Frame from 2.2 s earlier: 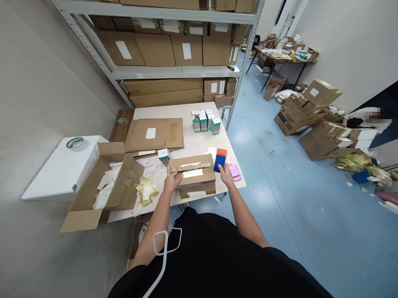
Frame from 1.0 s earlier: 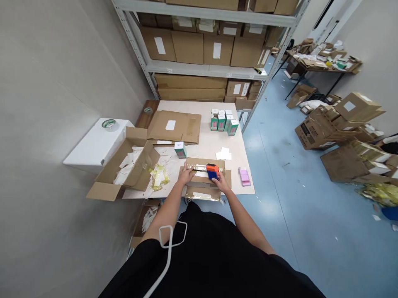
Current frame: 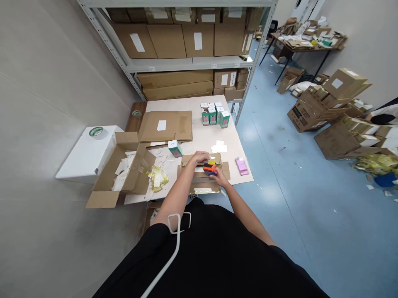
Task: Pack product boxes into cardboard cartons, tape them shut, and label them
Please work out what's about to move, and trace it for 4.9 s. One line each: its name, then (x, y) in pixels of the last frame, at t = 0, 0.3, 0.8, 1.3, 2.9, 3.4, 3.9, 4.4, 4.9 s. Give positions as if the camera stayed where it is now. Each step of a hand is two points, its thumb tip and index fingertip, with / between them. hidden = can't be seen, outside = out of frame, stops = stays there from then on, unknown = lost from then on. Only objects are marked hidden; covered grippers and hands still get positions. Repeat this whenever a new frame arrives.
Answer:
orange and blue tape dispenser: (211, 168) (211, 168) (209, 166) (203, 163) (198, 163) (197, 165) (207, 162) (239, 161) (239, 162)
left hand: (211, 159)/(210, 155) (211, 156)/(209, 153) (201, 151)/(200, 152) (183, 157)/(184, 158) (184, 170)/(181, 170) (191, 174)/(189, 160) stops
right hand: (209, 176)/(210, 168) (209, 175)/(210, 167) (209, 170)/(210, 168) (205, 164)/(208, 164) (197, 163)/(204, 162) (195, 165)/(203, 162) (206, 163)/(213, 161) (239, 162)/(245, 162) (239, 163)/(244, 163)

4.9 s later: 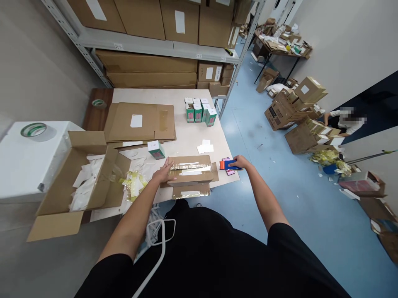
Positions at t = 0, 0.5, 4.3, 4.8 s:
small brown cardboard carton: (190, 172) (190, 172) (189, 164) (190, 169)
orange and blue tape dispenser: (228, 165) (219, 170) (221, 175) (221, 175)
right hand: (229, 166)/(233, 166) (219, 172)/(223, 169) (212, 171)/(210, 165) (209, 164)/(212, 162)

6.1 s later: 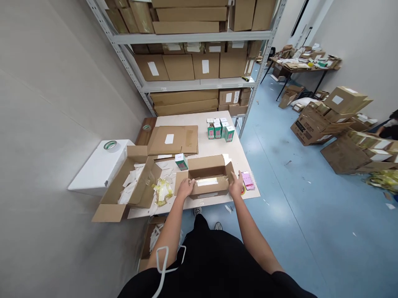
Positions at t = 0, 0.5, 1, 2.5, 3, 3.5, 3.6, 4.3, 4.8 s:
small brown cardboard carton: (208, 179) (209, 182) (209, 182) (154, 223) (160, 211) (162, 211) (161, 211) (167, 207) (197, 175)
clear plastic air cushion: hidden hidden hidden hidden hidden (143, 192) (143, 191) (173, 193) (201, 174)
left hand: (194, 179)/(192, 182) (200, 203)/(196, 189) (199, 200)/(199, 201) (154, 250)/(154, 253) (161, 237)/(161, 239) (164, 238)/(164, 239) (163, 239)/(163, 240) (166, 234)/(167, 235) (189, 197)/(189, 197)

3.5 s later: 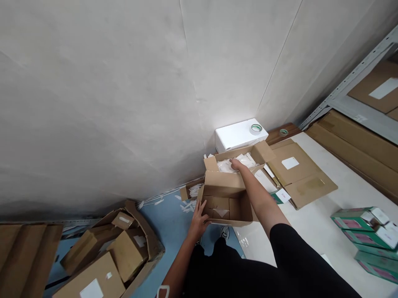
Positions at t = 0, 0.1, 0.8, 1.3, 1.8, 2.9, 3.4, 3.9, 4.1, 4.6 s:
small brown cardboard carton: (226, 204) (226, 204) (235, 216) (283, 240) (295, 241) (287, 238) (287, 238) (287, 238) (287, 238) (291, 247)
green and white product box: (280, 197) (280, 197) (280, 197) (280, 197) (280, 197) (268, 182) (281, 182) (299, 228) (287, 239) (237, 208)
clear plastic air cushion: (228, 166) (228, 165) (241, 201) (277, 228) stops
left hand: (208, 220)/(208, 222) (208, 220)/(208, 222) (214, 226)/(213, 228) (252, 234)/(251, 234) (262, 229)/(271, 224) (269, 179)/(271, 171) (276, 167)/(278, 163) (299, 216)/(301, 208) (295, 228)/(300, 216) (257, 235)/(272, 226)
right hand: (227, 161)/(227, 158) (229, 162)/(227, 159) (235, 211)/(238, 200) (292, 242)/(303, 230) (296, 230)/(305, 221) (275, 181)/(272, 179) (299, 191)/(300, 189) (324, 252)/(336, 252) (329, 267)/(341, 269) (330, 270)/(337, 263)

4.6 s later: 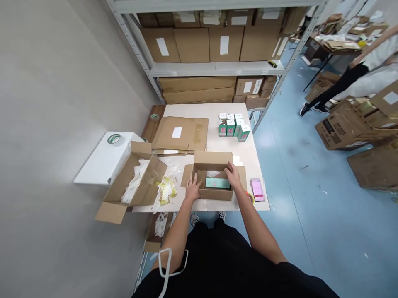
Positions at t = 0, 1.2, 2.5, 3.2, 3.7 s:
small brown cardboard carton: (214, 179) (161, 222) (163, 203) (162, 207) (168, 208)
clear plastic air cushion: hidden hidden (148, 186) (140, 175) (177, 193)
left hand: (201, 197)/(202, 181) (166, 246)/(168, 247) (168, 229)/(171, 228) (165, 232)/(166, 235) (168, 231)/(170, 233)
right hand: (225, 168)/(227, 160) (154, 206)/(150, 195) (143, 186)/(139, 184) (120, 182)/(120, 178) (167, 206)/(163, 200)

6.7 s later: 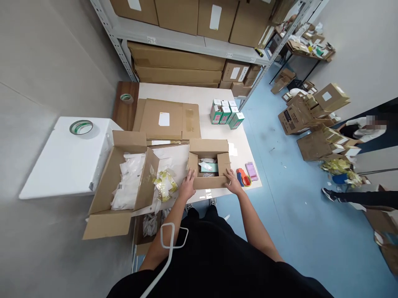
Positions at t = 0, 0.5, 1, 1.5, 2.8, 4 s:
orange and blue tape dispenser: (243, 177) (243, 177) (243, 177) (243, 177) (242, 176) (222, 166)
left hand: (194, 190)/(195, 170) (194, 173)/(189, 165) (194, 175)/(182, 163) (192, 146)/(186, 142) (196, 164)/(187, 163) (199, 164)/(193, 161)
right hand: (224, 184)/(222, 174) (234, 172)/(232, 170) (228, 170)/(234, 169) (229, 170)/(231, 169) (236, 179)/(237, 176) (221, 173)/(219, 168)

